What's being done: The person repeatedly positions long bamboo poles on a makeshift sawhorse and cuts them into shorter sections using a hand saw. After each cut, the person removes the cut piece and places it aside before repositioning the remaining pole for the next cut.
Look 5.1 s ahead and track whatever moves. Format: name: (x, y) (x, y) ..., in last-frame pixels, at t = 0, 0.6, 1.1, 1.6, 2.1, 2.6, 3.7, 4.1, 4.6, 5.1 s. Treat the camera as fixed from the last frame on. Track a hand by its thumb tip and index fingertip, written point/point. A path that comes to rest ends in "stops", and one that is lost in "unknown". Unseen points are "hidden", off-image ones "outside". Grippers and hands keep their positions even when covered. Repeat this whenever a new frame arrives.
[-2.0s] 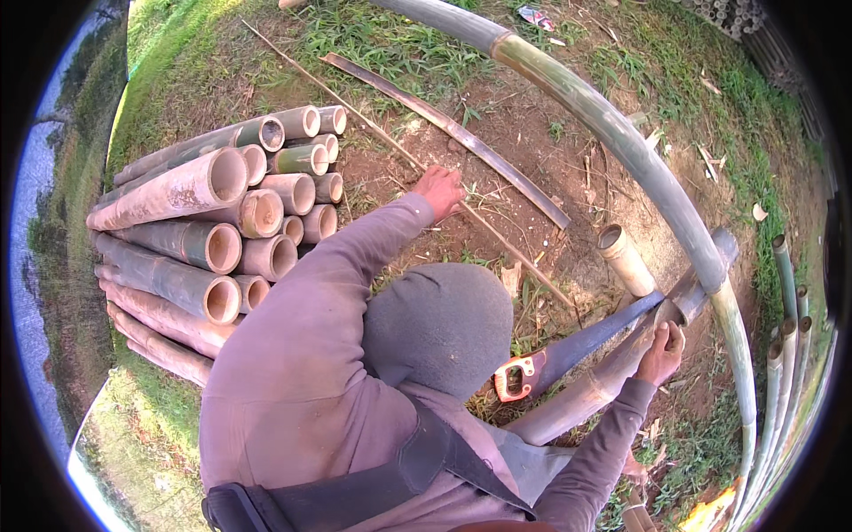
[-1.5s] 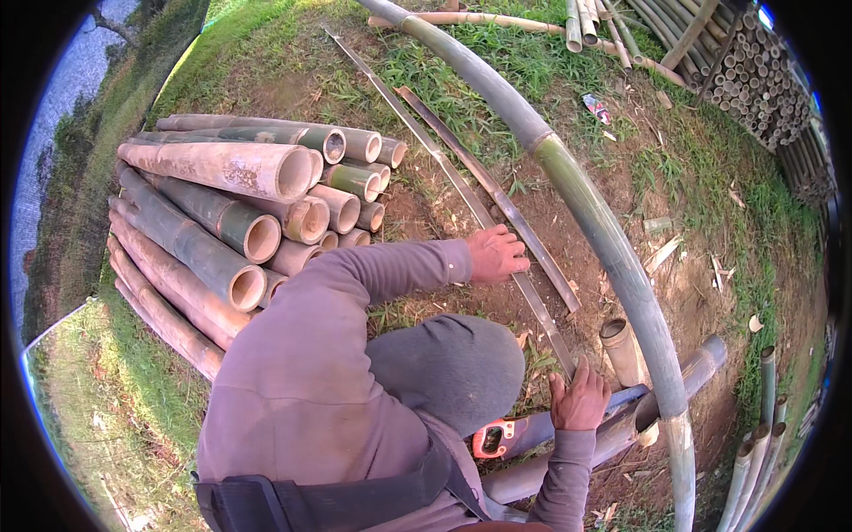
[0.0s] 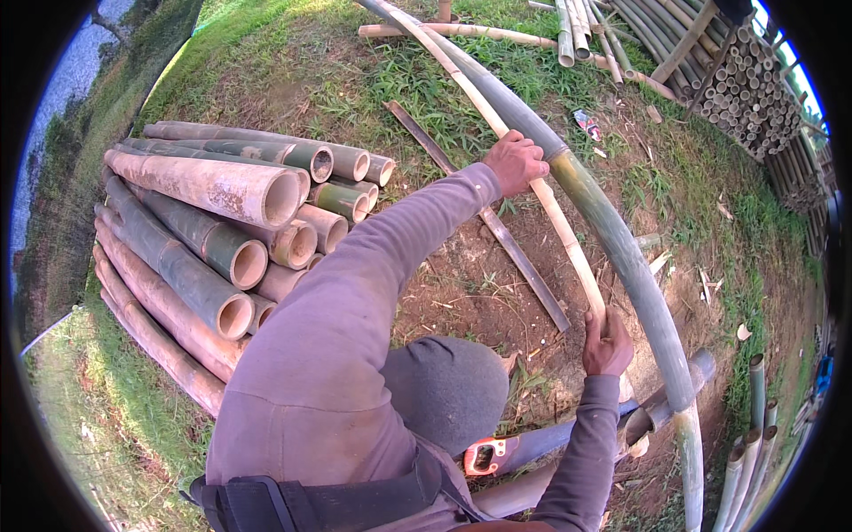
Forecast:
thin pale bamboo measuring strip: (535, 182) (544, 192) (548, 188) (570, 188) (606, 207) (611, 217) (517, 163) (513, 157) (514, 157) (558, 164)
left hand: (537, 181)/(534, 175) (542, 192)/(544, 185) (540, 183)/(542, 176) (563, 217)/(574, 178) (588, 205)/(596, 189) (594, 207)/(606, 195) (541, 225)/(558, 216) (537, 219)/(555, 210) (539, 221)/(552, 211) (566, 203)/(587, 196)
right hand: (588, 315)/(607, 307) (596, 320)/(613, 313) (601, 308)/(614, 301) (623, 296)/(639, 289) (622, 318)/(649, 308) (457, 453)/(469, 454) (594, 322)/(611, 309) (588, 317)/(608, 303) (586, 316)/(605, 304) (626, 296)/(640, 287)

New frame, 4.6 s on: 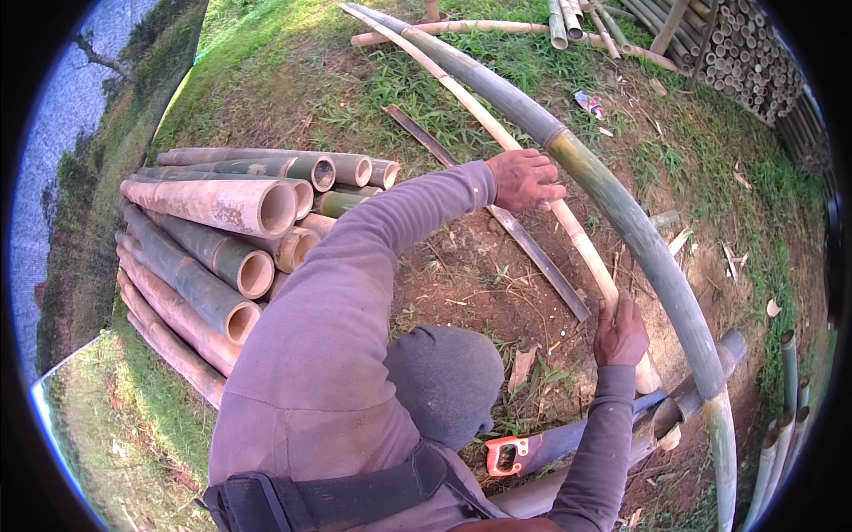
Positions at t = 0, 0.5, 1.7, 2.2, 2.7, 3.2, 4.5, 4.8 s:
thin pale bamboo measuring strip: (510, 144) (569, 151) (598, 192) (602, 193) (602, 193) (603, 195) (522, 236) (449, 245)
hand saw with orange handle: (554, 443) (554, 443) (561, 431) (562, 476) (621, 393) (615, 376) (644, 398) (628, 464)
left hand: (546, 208)/(559, 195) (573, 187)/(593, 176) (571, 174)/(587, 165) (572, 174)/(589, 167) (573, 174)/(590, 167) (573, 175)/(591, 168) (508, 227)/(520, 221) (591, 235)/(632, 213)
right hand: (603, 304)/(623, 290) (644, 279)/(659, 268) (468, 438)/(493, 442) (490, 491)/(512, 500) (546, 421)/(572, 428) (543, 407)/(568, 413) (571, 432)/(588, 436) (547, 487)/(560, 491)

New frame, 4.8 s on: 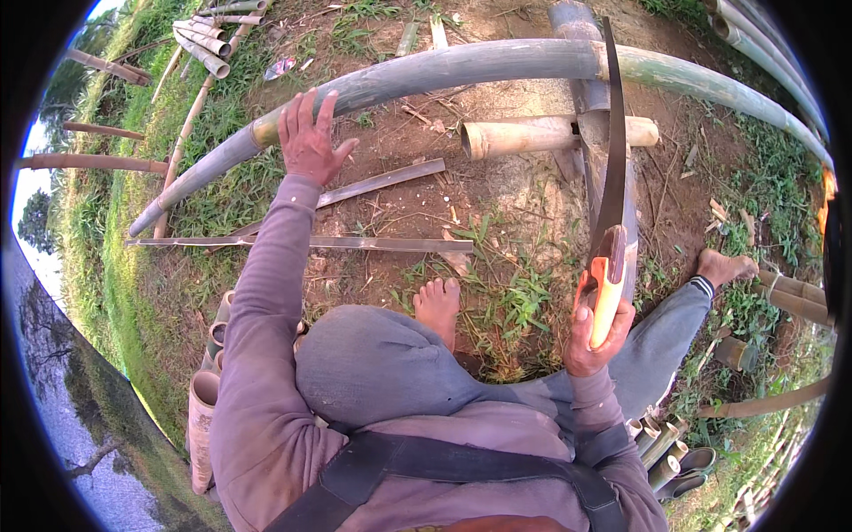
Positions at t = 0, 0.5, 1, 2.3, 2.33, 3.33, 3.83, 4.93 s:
long gray-green bamboo pole: (386, 81) (447, 110) (461, 166) (443, 180) (441, 180) (426, 174) (441, 166) (445, 123)
hand saw with orange handle: (612, 206) (661, 238) (603, 203) (588, 237) (588, 246) (594, 211) (578, 154) (596, 197)
left hand: (350, 136)/(334, 91) (352, 156)/(349, 108) (442, 182)/(440, 138) (446, 182)/(441, 142) (446, 181)/(441, 142) (450, 180)/(448, 144) (449, 166)/(443, 126) (433, 140)/(434, 91)
right hand: (578, 311)/(597, 297) (610, 324)/(632, 317) (597, 298)/(626, 280) (594, 319)/(620, 295) (593, 326)/(618, 301) (617, 299)/(631, 274) (595, 229)/(613, 206) (607, 295)/(628, 271)

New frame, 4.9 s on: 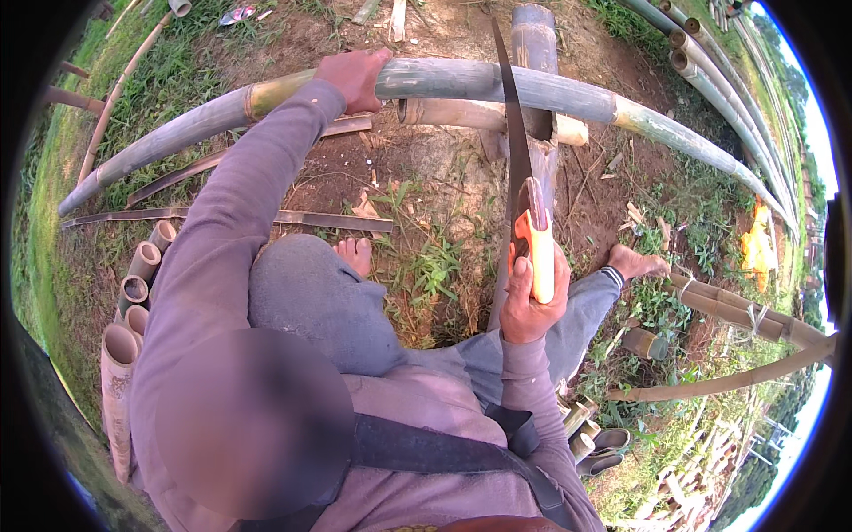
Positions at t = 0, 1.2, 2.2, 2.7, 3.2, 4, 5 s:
hand saw with orange handle: (520, 170) (524, 124) (516, 107) (512, 85) (527, 172) (521, 75) (515, 126)
left hand: (371, 102)/(384, 58) (385, 102)/(395, 64) (372, 98)/(386, 54) (376, 95)/(385, 51) (374, 95)/(380, 54) (389, 94)/(399, 49) (382, 95)/(392, 51)
right hand: (522, 260)/(544, 241) (545, 194)/(554, 182) (529, 183)/(542, 175) (523, 146)/(535, 141) (543, 249)/(549, 242) (539, 138)/(545, 143) (532, 201)/(540, 201)

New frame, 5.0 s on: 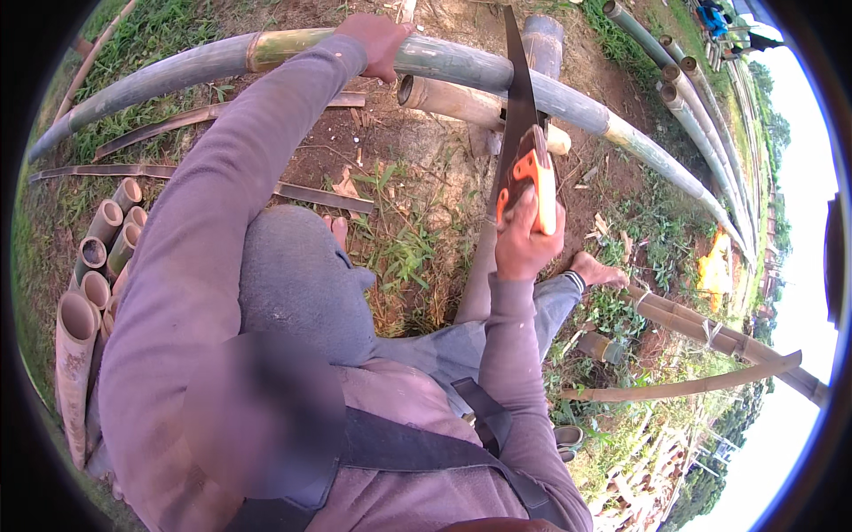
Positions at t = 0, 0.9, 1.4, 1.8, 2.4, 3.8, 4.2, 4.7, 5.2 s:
long gray-green bamboo pole: (413, 55) (405, 52) (406, 52) (400, 49) (390, 46) (379, 64) (388, 66) (384, 67) (379, 51)
hand saw with orange handle: (520, 126) (530, 192) (522, 200) (516, 121) (507, 181) (522, 188) (522, 118) (518, 122) (525, 87)
left hand: (386, 73)/(404, 32) (385, 78)/(392, 38) (380, 76)/(393, 36) (378, 69)/(392, 33) (372, 71)/(388, 24) (361, 89)/(373, 39) (369, 90)/(378, 42) (366, 90)/(377, 43) (367, 79)/(377, 28)
right hand: (526, 199)/(531, 200) (550, 258)/(551, 256) (539, 257)/(542, 254) (521, 187)/(527, 190) (496, 247)/(509, 244) (505, 260)/(539, 236) (500, 177)/(527, 162) (495, 179)/(519, 166) (505, 130)/(528, 120)

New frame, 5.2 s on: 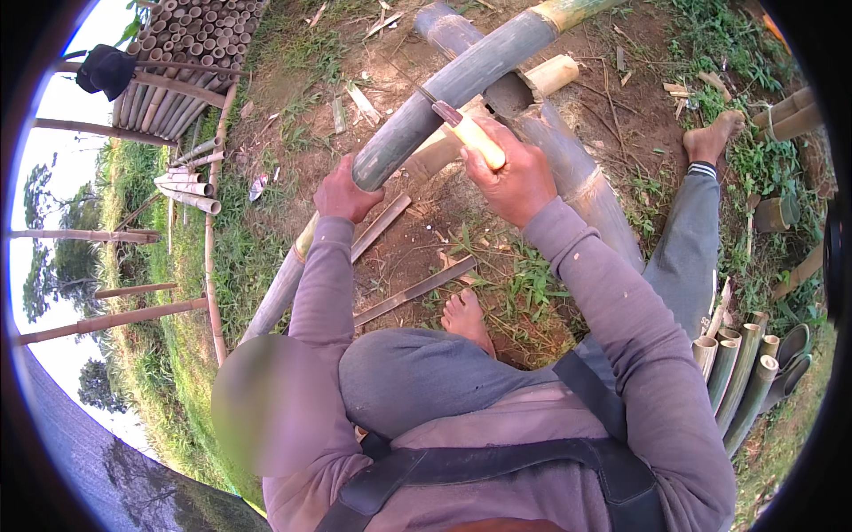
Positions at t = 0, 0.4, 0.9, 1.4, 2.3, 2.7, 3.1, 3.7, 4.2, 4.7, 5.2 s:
long gray-green bamboo pole: (373, 166) (381, 161) (378, 161) (376, 158) (375, 153) (371, 148) (364, 155) stops
hand saw with orange handle: (437, 104) (503, 164) (520, 185) (505, 166) (489, 145) (598, 240) (517, 201) (468, 152) (469, 150) (469, 152) (465, 143)
left hand: (385, 191)/(355, 155) (387, 189)/(361, 154) (385, 185)/(358, 154) (385, 185)/(358, 152) (382, 175)/(355, 146) (378, 175)/(350, 143) (375, 176)/(341, 145) stops
right hand: (463, 148)/(474, 116) (541, 226)/(551, 185) (550, 245)/(562, 205) (530, 222)/(543, 184) (532, 225)/(549, 179) (679, 308)/(657, 284) (574, 233)/(565, 235) (514, 185)/(501, 182) (508, 179)/(494, 180) (503, 181)/(489, 184) (498, 181)/(485, 183)

